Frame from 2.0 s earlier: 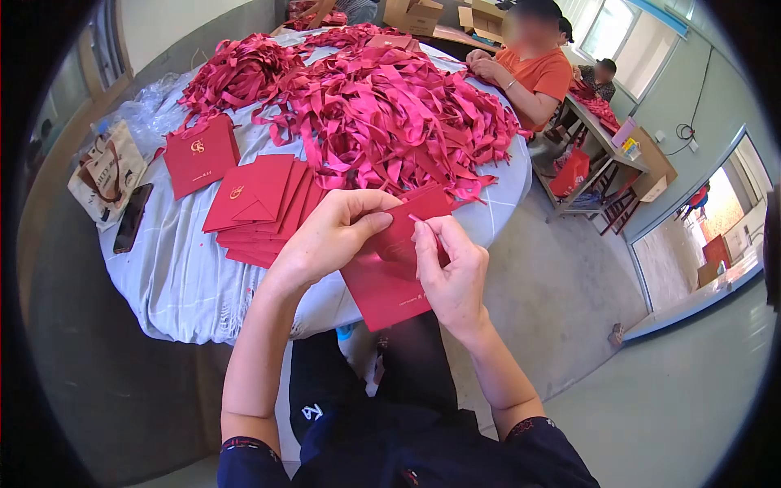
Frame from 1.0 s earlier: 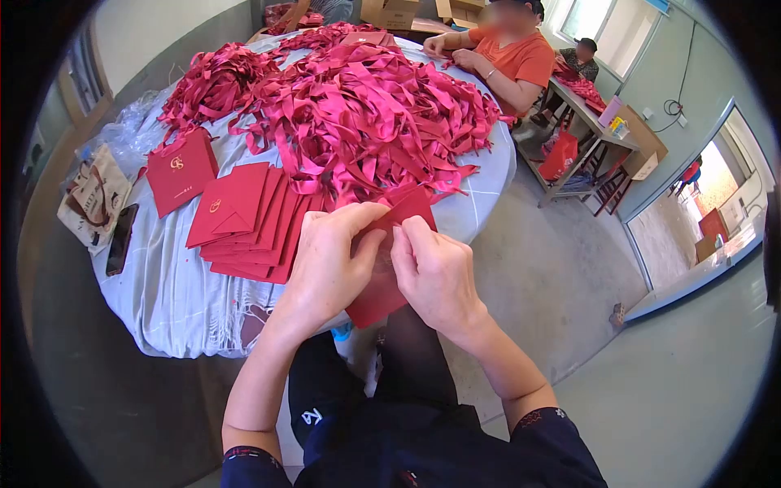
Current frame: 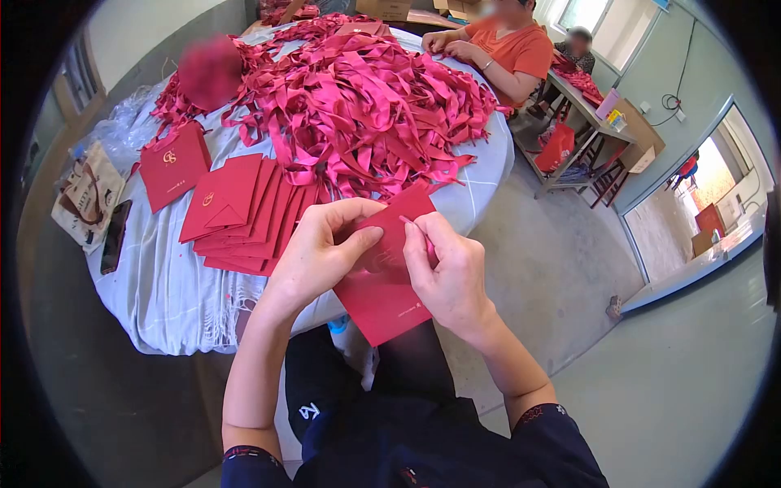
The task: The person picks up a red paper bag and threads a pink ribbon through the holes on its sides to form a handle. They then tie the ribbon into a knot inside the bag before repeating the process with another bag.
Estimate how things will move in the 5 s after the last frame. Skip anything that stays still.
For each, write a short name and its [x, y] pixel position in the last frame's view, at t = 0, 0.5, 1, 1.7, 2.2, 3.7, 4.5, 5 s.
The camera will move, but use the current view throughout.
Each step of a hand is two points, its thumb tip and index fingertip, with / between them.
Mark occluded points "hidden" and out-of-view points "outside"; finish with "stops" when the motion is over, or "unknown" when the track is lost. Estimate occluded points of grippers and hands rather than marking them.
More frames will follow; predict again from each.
red paper bag with gold logo: [387, 268] [391, 264] [392, 269] [392, 236] [386, 249] [402, 243] [385, 259] [364, 269]
pink satin ribbon: [425, 242] [420, 237] [432, 242] [400, 268] [411, 241] [410, 186] [374, 260] [363, 260]
left hand: [377, 233]/[387, 216] [388, 236]/[393, 213] [387, 237]/[388, 210] [370, 226]/[389, 182] [370, 231]/[377, 196] [390, 239]/[396, 229] [325, 201]/[343, 187] [318, 205]/[309, 217]
right hand: [409, 227]/[413, 229] [411, 230]/[418, 235] [408, 223]/[420, 231] [413, 221]/[426, 192] [391, 214]/[393, 210] [423, 178]/[397, 187] [402, 211]/[406, 204] [391, 216]/[416, 214]

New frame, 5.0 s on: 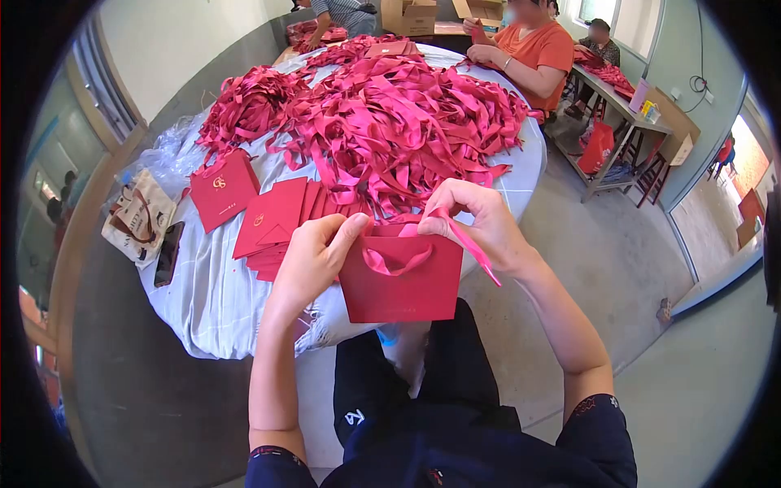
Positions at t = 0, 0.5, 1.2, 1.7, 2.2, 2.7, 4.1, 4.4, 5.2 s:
red paper bag with gold logo: [400, 277] [409, 279] [415, 288] [419, 293] [408, 295] [408, 295] [378, 331] stops
pink satin ribbon: [398, 268] [398, 251] [406, 258] [406, 262] [400, 254] [398, 254] [376, 291] [375, 290] [354, 286]
left hand: [357, 221]/[350, 233] [370, 220]/[371, 214] [386, 228]/[389, 216] [390, 242]/[380, 237] [365, 211]/[365, 206] [337, 214]/[347, 224] [351, 294]/[342, 270] [353, 295]/[341, 273] [361, 296]/[345, 269]
right hand: [422, 228]/[445, 225] [411, 198]/[420, 203] [416, 212]/[432, 219] [419, 219]/[432, 225] [414, 233]/[425, 229] [420, 219]/[430, 225] [397, 257]/[399, 265] [396, 260]/[400, 267] [341, 280]/[349, 278]

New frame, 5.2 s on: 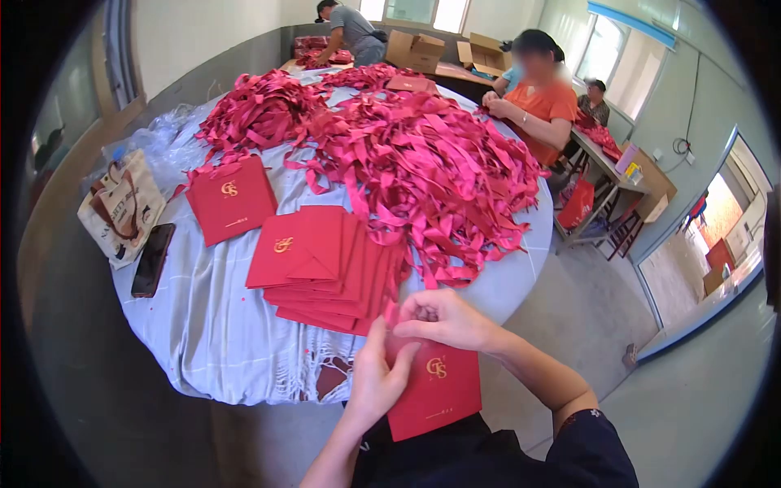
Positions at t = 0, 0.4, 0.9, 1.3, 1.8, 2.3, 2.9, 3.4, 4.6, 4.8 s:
red paper bag with gold logo: [433, 384] [438, 385] [438, 386] [436, 385] [446, 396] [463, 401] [468, 392] [478, 410] [468, 405] [466, 405]
pink satin ribbon: [409, 335] [427, 343] [420, 339] [419, 343] [439, 367] [463, 383] [475, 391] [482, 407] [472, 410] [470, 410]
left hand: [415, 346]/[397, 316] [418, 347]/[404, 311] [416, 348]/[394, 306] [413, 347]/[390, 306] [417, 373]/[391, 324] [436, 389]/[408, 333] [433, 398]/[418, 346] [441, 412]/[474, 378] [425, 426]/[395, 388] [419, 422]/[385, 384]
right hand: [398, 329]/[402, 327] [411, 335]/[412, 332] [401, 319]/[401, 323] [395, 311]/[407, 321] [493, 314]/[477, 348] [489, 348]/[466, 357] [510, 372]/[515, 369] [488, 398]/[475, 391] [498, 411]/[504, 403] [492, 410]/[495, 401]

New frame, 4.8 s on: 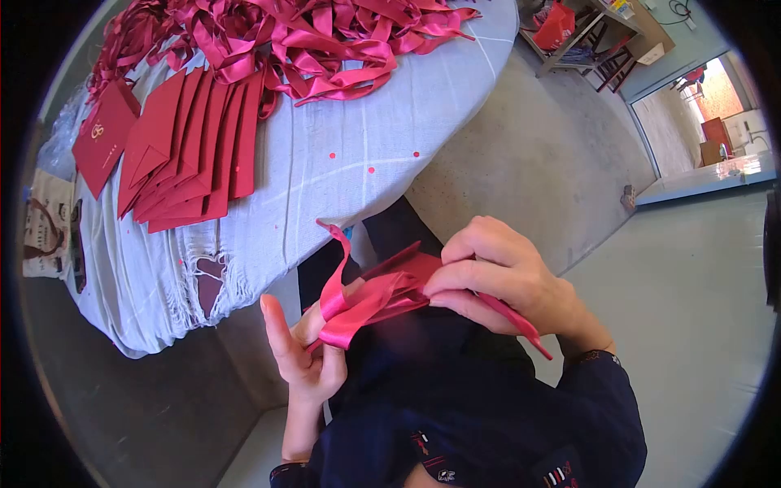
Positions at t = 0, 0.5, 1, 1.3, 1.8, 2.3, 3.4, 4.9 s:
red paper bag with gold logo: [388, 296] [394, 294] [405, 314] [397, 307] [409, 301] [410, 318] [108, 126] [102, 143]
pink satin ribbon: [397, 305] [399, 302] [398, 308] [378, 277] [381, 247] [380, 270] [90, 110] [78, 132]
red paper bag with gold logo: [151, 142] [151, 142] [151, 142] [151, 142] [151, 142] [151, 142] [151, 142] [220, 175]
left hand: [335, 324]/[247, 290] [356, 328]/[272, 297] [357, 313]/[270, 238] [337, 296]/[259, 218] [349, 300]/[276, 214] [353, 333]/[335, 253] [106, 145]/[72, 158] [173, 184]/[139, 152]
right hand: [436, 302]/[432, 291] [437, 284]/[435, 277] [509, 167]/[481, 182] [473, 244]/[442, 236] [448, 200]/[422, 196] [514, 136]/[487, 137] [371, 103]/[362, 111] [350, 89]/[345, 71]

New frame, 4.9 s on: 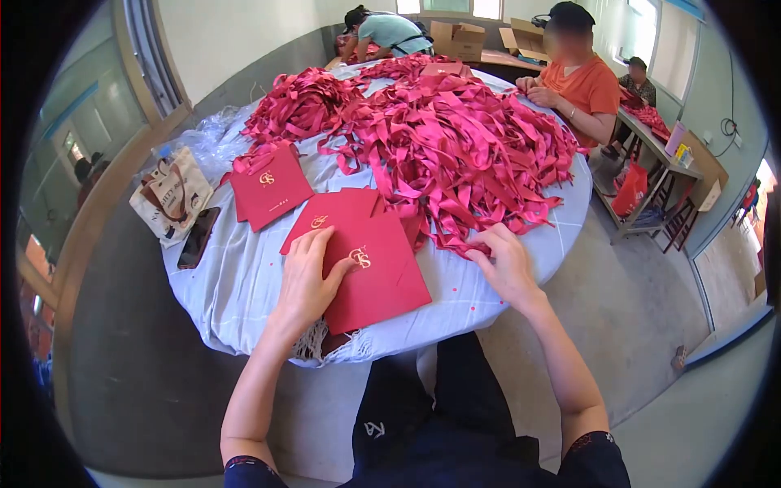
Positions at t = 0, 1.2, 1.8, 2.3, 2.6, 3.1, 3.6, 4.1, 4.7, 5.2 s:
red paper bag with gold logo: [370, 271] [436, 254] [438, 256] [420, 265] [406, 270] [423, 255] [416, 254] [419, 253] [422, 240] [424, 236]
pink satin ribbon: hidden [509, 243] [518, 158] [551, 295] [479, 317] [453, 313] [442, 260] [432, 261] [425, 280] [433, 276]
left hand: [344, 260]/[328, 225] [401, 257]/[405, 242] [389, 244]/[396, 232] [382, 243]/[388, 228] [387, 252]/[396, 231] [373, 236]/[377, 225] [372, 228]/[377, 220] [372, 232]/[379, 224] [386, 252]/[389, 235] [391, 258]/[399, 238]
right hand: [473, 251]/[473, 238] [529, 241]/[535, 241] [547, 91]/[541, 83] [495, 167]/[497, 156] [430, 233]/[432, 223] [434, 240]/[431, 231] [414, 243]/[414, 236] [405, 245]/[409, 241] [402, 260]/[409, 261] [413, 259]/[422, 260]

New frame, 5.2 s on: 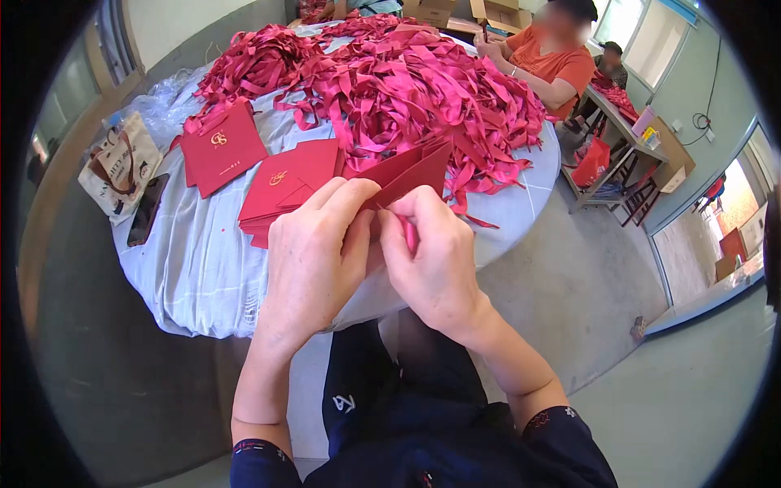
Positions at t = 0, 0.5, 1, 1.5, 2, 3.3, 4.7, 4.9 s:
red paper bag with gold logo: [397, 189] [399, 189] [409, 196] [396, 223] [418, 239] [417, 204] [421, 203] [416, 211]
pink satin ribbon: [410, 234] [407, 236] [425, 216] [445, 285] [442, 276] [397, 229] [462, 253] [434, 266]
left hand: [362, 213]/[372, 190] [363, 216]/[377, 191] [378, 218]/[387, 196] [374, 227]/[378, 178] [390, 236]/[381, 198] [378, 210]/[386, 189] [404, 165]/[407, 153] [412, 174]/[417, 161]
right hand: [386, 214]/[397, 215] [385, 213]/[396, 212] [403, 209]/[421, 187] [404, 219]/[405, 206] [401, 209]/[407, 211] [407, 252]/[411, 236] [526, 189]/[496, 195] [446, 199]/[431, 220]

